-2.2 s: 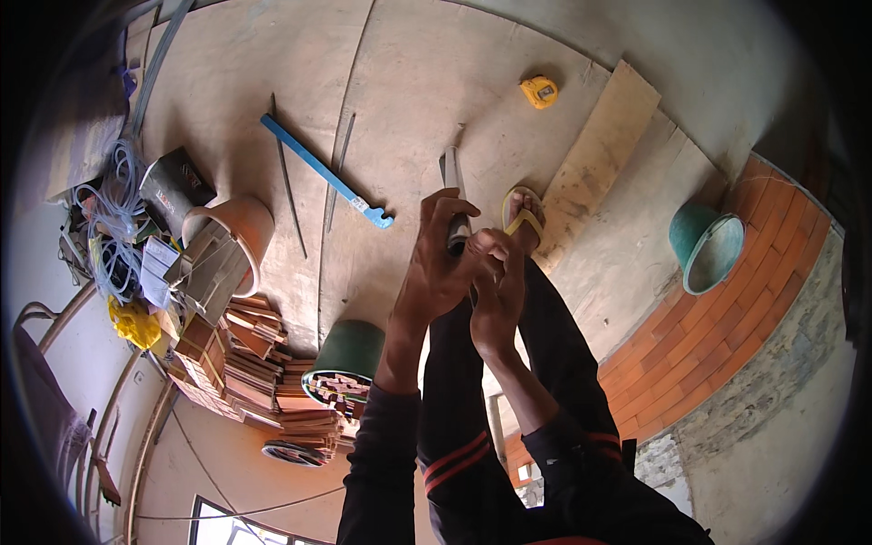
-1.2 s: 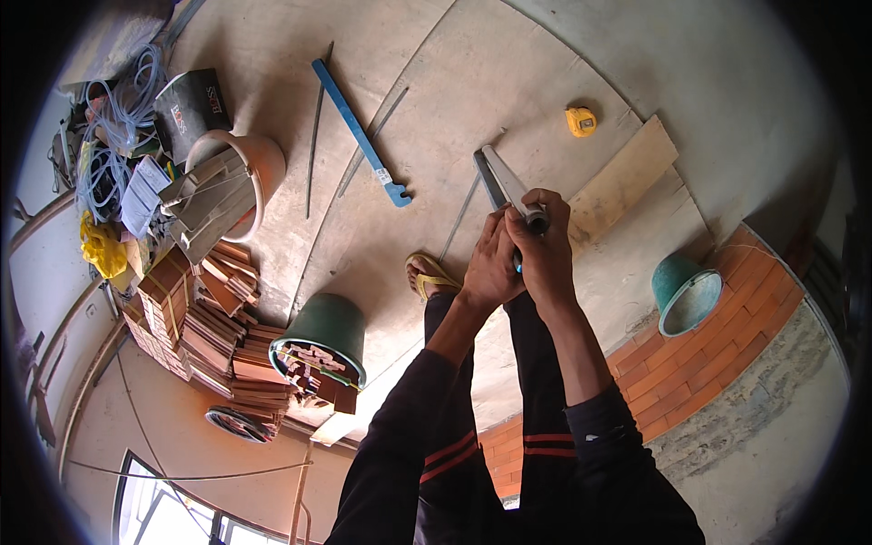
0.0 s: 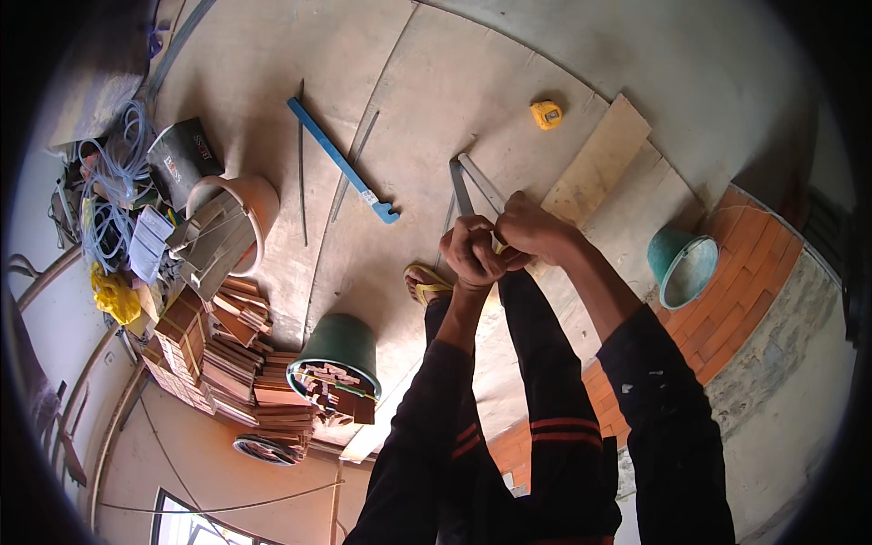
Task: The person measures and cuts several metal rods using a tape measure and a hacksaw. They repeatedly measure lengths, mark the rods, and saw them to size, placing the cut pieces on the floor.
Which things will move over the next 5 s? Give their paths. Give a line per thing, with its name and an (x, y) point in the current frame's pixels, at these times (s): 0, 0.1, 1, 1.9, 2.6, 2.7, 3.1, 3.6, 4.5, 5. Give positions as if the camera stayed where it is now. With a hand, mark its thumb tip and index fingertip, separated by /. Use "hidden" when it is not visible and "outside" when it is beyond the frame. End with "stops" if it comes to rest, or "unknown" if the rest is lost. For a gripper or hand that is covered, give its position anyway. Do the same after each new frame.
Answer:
blue rebar bending wrench: (463, 199) (463, 198) (461, 192) (441, 192) (440, 183) (443, 188) (437, 185) (441, 180) (436, 185) (434, 186)
shiny steel pipe: (488, 188) (488, 188) (489, 195) (493, 204) (488, 199) (490, 205) (483, 200) (490, 237) (507, 242) (499, 243)
left hand: (485, 231)/(487, 224) (485, 230)/(486, 226) (484, 243)/(482, 242) (500, 248)/(495, 244) (503, 239)/(493, 238) (506, 243)/(493, 239) (495, 236)/(483, 235) (500, 241)/(491, 236) (497, 226)/(491, 229) (498, 233)/(485, 229)
right hand: (507, 237)/(512, 231) (510, 238)/(514, 232) (500, 246)/(504, 225) (516, 258)/(526, 254) (507, 268)/(518, 261) (505, 277)/(517, 265) (508, 275)/(511, 271) (502, 295)/(503, 308) (526, 311)/(523, 304) (516, 307)/(513, 300)

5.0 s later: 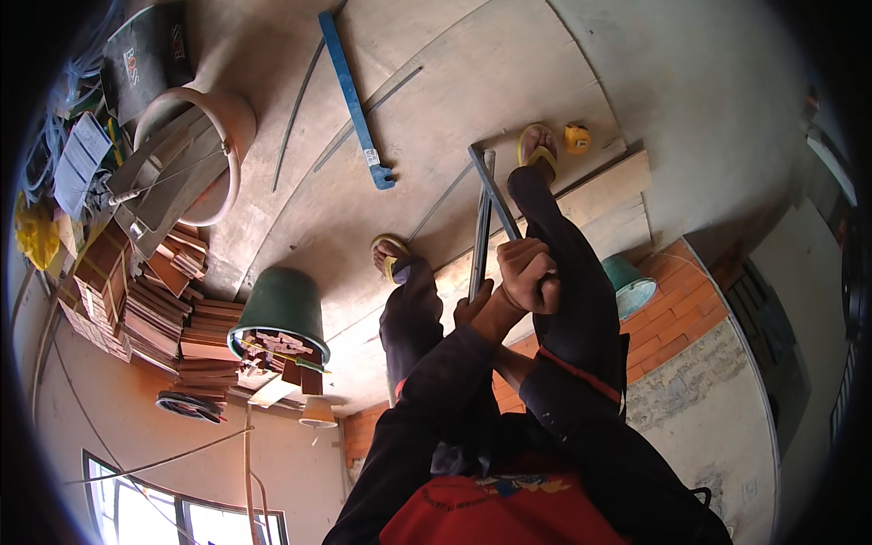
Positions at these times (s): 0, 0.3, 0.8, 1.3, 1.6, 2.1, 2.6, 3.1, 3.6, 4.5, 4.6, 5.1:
blue rebar bending wrench: (499, 203) (492, 199) (495, 207) (494, 206) (500, 206) (502, 212) (503, 208) (506, 213) (505, 214) (475, 205) (471, 210) (472, 227)
shiny steel pipe: (481, 234) (477, 231) (474, 235) (469, 231) (469, 230) (468, 233) (464, 230) (469, 232) (530, 284) (648, 123) (647, 126) (625, 145)
left hand: (550, 276)/(544, 271) (543, 273)/(535, 270) (544, 275)/(537, 273) (544, 273)/(536, 272) (544, 271)/(536, 270) (555, 281)/(547, 279) (550, 284)/(543, 282) (545, 271)/(545, 274) (524, 267)/(523, 262) (474, 253)/(460, 240) (470, 255)/(459, 244) (477, 267)/(469, 257)
right hand: (483, 300)/(482, 292) (474, 300)/(473, 292) (465, 300)/(465, 292) (456, 303)/(457, 295) (451, 302)/(454, 294) (450, 305)/(454, 297) (450, 316)/(456, 307) (456, 320)/(464, 312) (519, 351)/(526, 337) (673, 181)/(677, 162) (674, 188)/(676, 164) (641, 209)/(647, 185)

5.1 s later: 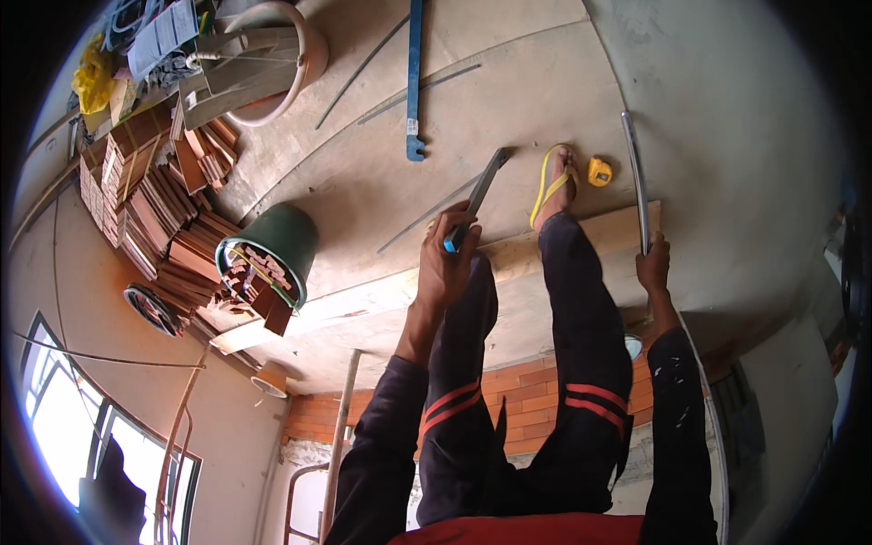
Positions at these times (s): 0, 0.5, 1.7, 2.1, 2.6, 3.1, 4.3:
blue rebar bending wrench: (478, 193) (440, 181) (464, 208) (418, 169) (383, 112) (392, 124) (419, 149)
shiny steel pipe: (640, 187) (620, 183) (611, 187) stops
metal rod with hooked end: (429, 211) (460, 200) (392, 142) (437, 151) (466, 148) (474, 148) (474, 148)
yellow tape measure: (599, 172) (599, 172) (599, 172) (599, 172) (599, 172) (596, 171) (470, 225)
left hand: (472, 232)/(467, 221) (396, 198)/(395, 189) (475, 210)/(464, 198) (378, 178)/(386, 170) (298, 133)/(298, 121) (315, 167)/(320, 164) (475, 218)/(474, 209)
right hand: (643, 255)/(654, 233) (606, 248)/(618, 230) (503, 165)/(504, 161) (509, 168)/(510, 168) (561, 162)/(562, 157) (602, 171)/(608, 157) (493, 211)/(496, 198)

